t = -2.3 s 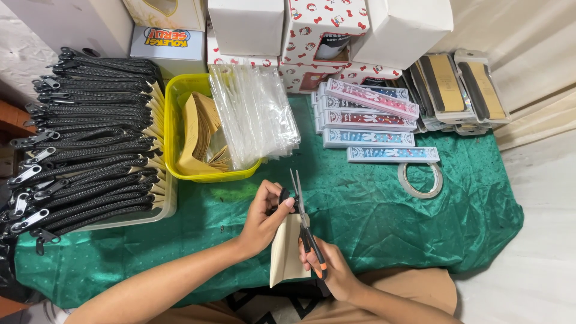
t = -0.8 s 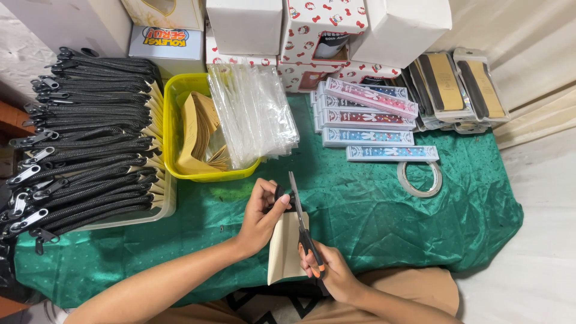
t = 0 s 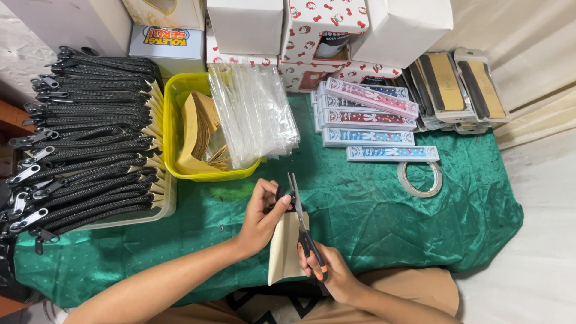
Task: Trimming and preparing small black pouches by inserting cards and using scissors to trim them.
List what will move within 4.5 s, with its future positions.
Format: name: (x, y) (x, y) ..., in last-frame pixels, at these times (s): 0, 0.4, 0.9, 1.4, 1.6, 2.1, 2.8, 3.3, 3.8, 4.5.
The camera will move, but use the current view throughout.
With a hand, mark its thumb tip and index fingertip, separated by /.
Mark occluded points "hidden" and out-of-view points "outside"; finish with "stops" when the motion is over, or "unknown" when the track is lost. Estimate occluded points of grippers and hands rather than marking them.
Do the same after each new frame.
black and orange scissors: (302, 231) (304, 230) (302, 230) (307, 229) (307, 229) (306, 228) (307, 226) (303, 226) (328, 186) (333, 181)
left hand: (286, 197)/(278, 200) (287, 197)/(277, 200) (286, 197)/(278, 200) (288, 198)/(279, 200) (288, 198)/(279, 201) (291, 200)/(283, 203) (291, 201)/(282, 203) (290, 200)/(281, 202) (291, 200)/(284, 203) (307, 210)/(305, 208)
right hand: (308, 253)/(303, 266) (309, 251)/(299, 260) (307, 251)/(302, 263) (309, 250)/(298, 258) (313, 254)/(299, 262) (311, 252)/(294, 255) (313, 249)/(301, 258) (309, 249)/(304, 261) (337, 212)/(347, 199) (322, 216)/(321, 205)

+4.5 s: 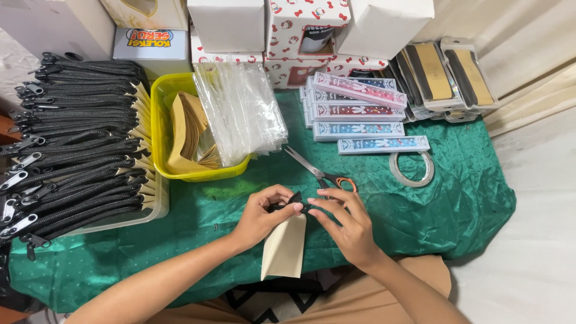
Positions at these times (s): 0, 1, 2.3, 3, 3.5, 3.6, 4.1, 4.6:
black and orange scissors: (324, 176) (324, 176) (324, 180) (317, 210) (315, 220) (314, 220) (312, 221) (320, 211)
left hand: (299, 206)/(297, 204) (302, 207)/(300, 202) (271, 180)/(271, 178) (276, 187)/(276, 184) (280, 189)/(281, 185) stops
right hand: (314, 212)/(312, 200) (309, 205)/(309, 200) (338, 202)/(341, 187) (329, 232)/(318, 211) (316, 246)/(309, 222) (316, 247)/(308, 221) (318, 243)/(309, 222) (338, 243)/(309, 223)

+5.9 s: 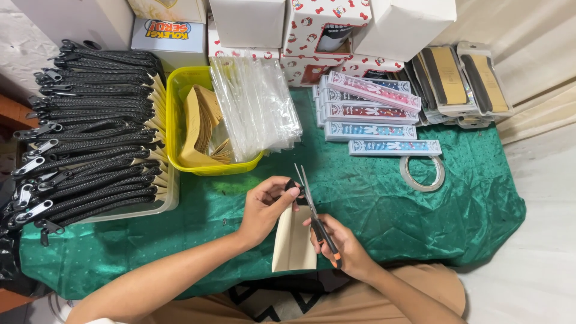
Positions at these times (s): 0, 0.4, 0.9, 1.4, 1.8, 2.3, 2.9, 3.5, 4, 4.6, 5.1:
black and orange scissors: (316, 221) (316, 220) (315, 219) (312, 225) (311, 225) (312, 225) (317, 221) (314, 224) (342, 186) stops
beige pouch with black zipper: (293, 232) (293, 233) (293, 232) (290, 230) (291, 230) (290, 229) (291, 230) (291, 230) (289, 227) (313, 198) (327, 198)
left hand: (296, 191)/(299, 188) (295, 190)/(298, 188) (295, 190)/(297, 188) (286, 183)/(289, 181) (286, 184)/(289, 182) (286, 183)/(288, 182) (285, 183)/(288, 181) (287, 183)/(288, 181) (287, 182)/(295, 168) (275, 189)/(285, 193) (292, 203)/(291, 198)
right hand: (322, 243)/(304, 226) (313, 248)/(306, 226) (316, 249)/(307, 226) (311, 252)/(304, 232) (311, 253)/(305, 232) (312, 251)/(304, 233) (313, 250)/(308, 229) (313, 253)/(307, 231) (351, 208)/(355, 186) (380, 199)/(345, 183) (358, 210)/(365, 205)

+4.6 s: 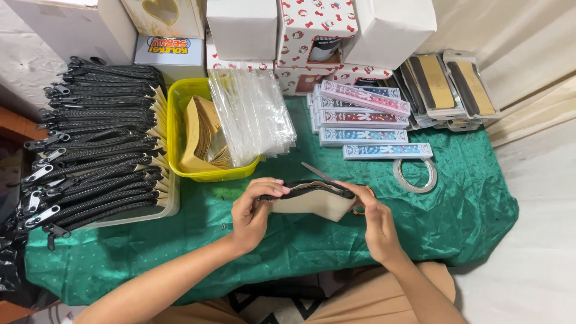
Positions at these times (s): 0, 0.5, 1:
beige pouch with black zipper: (308, 199) (322, 199) (316, 205)
left hand: (272, 191)/(281, 194) (288, 204)/(287, 198) (293, 206)/(291, 197)
right hand: (372, 198)/(339, 184) (352, 210)/(359, 205) (350, 216)/(353, 215)

